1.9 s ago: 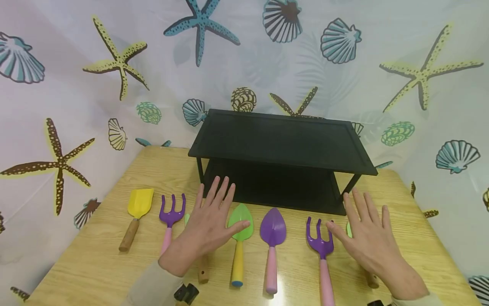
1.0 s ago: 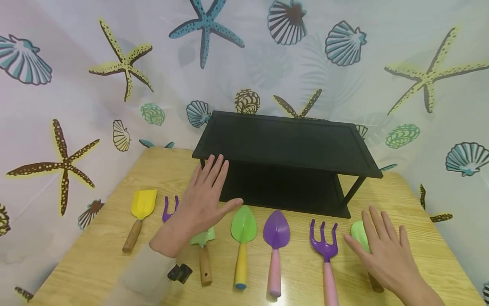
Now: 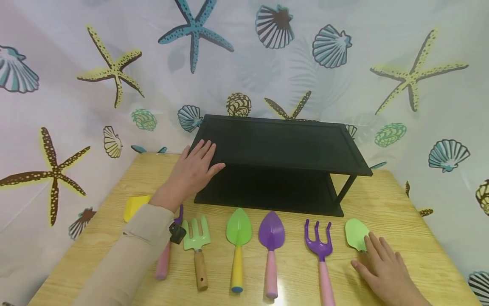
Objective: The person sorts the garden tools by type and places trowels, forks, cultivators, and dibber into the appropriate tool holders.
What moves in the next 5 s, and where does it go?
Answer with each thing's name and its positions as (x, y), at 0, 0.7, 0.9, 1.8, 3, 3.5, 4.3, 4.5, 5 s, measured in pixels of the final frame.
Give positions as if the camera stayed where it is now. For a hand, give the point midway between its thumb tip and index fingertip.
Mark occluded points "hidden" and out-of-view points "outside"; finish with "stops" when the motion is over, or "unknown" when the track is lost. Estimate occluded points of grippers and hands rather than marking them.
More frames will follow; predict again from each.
light green trowel with wooden handle: (361, 243) (361, 244) (361, 243) (369, 238) (393, 189) (383, 163) (344, 144) (339, 142) (335, 140)
right hand: (354, 242) (357, 251) (356, 251) (365, 244) (389, 198) (379, 174) (341, 155) (335, 152) (330, 149)

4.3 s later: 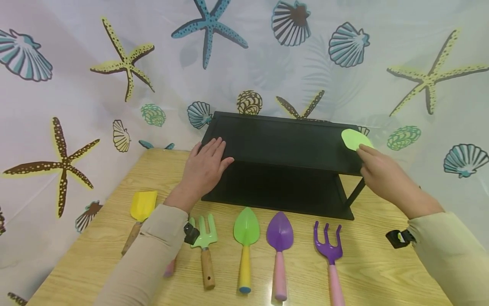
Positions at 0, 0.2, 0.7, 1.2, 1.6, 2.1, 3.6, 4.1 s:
light green trowel with wooden handle: (361, 144) (355, 142) (349, 140) (348, 139) (352, 143) stops
right hand: (355, 157) (349, 153) (343, 150) (339, 148) (340, 151) (345, 158) (353, 221) (355, 240)

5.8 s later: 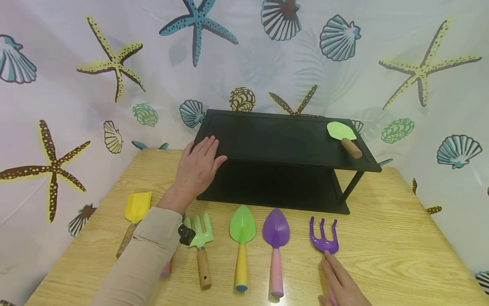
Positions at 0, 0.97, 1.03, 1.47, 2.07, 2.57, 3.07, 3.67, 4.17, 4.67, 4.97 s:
purple cultivator with pink handle: (327, 250) (327, 248) (328, 248) (329, 237) (331, 221) (325, 204) (319, 189) (316, 181) stops

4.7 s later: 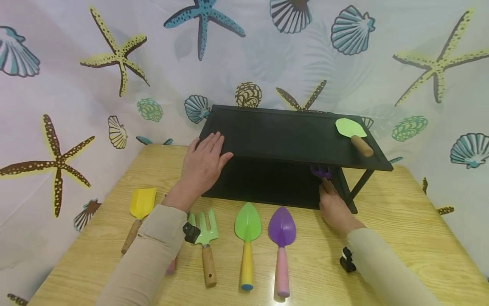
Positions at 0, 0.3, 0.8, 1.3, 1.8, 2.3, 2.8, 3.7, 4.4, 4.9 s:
purple trowel with pink handle: (282, 242) (282, 242) (282, 242) (282, 242) (282, 242) (282, 242) (282, 242) (285, 239) (295, 237) (308, 227)
right hand: (320, 191) (318, 190) (318, 190) (320, 199) (317, 219) (294, 244) (272, 264) (291, 256) (304, 247) (316, 238)

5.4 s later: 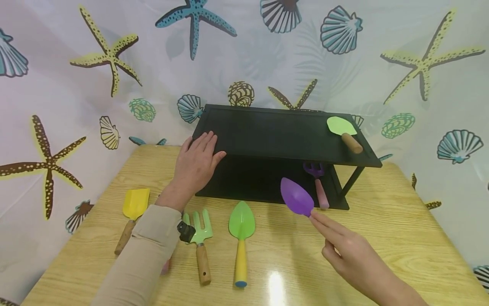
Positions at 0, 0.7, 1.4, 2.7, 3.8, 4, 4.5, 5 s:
purple trowel with pink handle: (307, 212) (310, 201) (322, 165) (308, 127) stops
right hand: (316, 224) (320, 218) (329, 183) (304, 139) (301, 132) (311, 125) (360, 120) (363, 142)

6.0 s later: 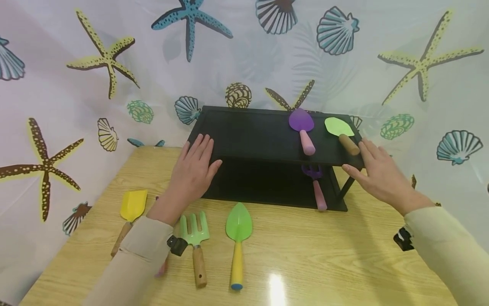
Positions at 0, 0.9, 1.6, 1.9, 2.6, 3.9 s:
green trowel with yellow handle: (238, 240) (238, 240) (238, 240) (239, 235) (238, 233) (256, 200)
left hand: (220, 151) (249, 229) (249, 257) (243, 256) (235, 249) (245, 220)

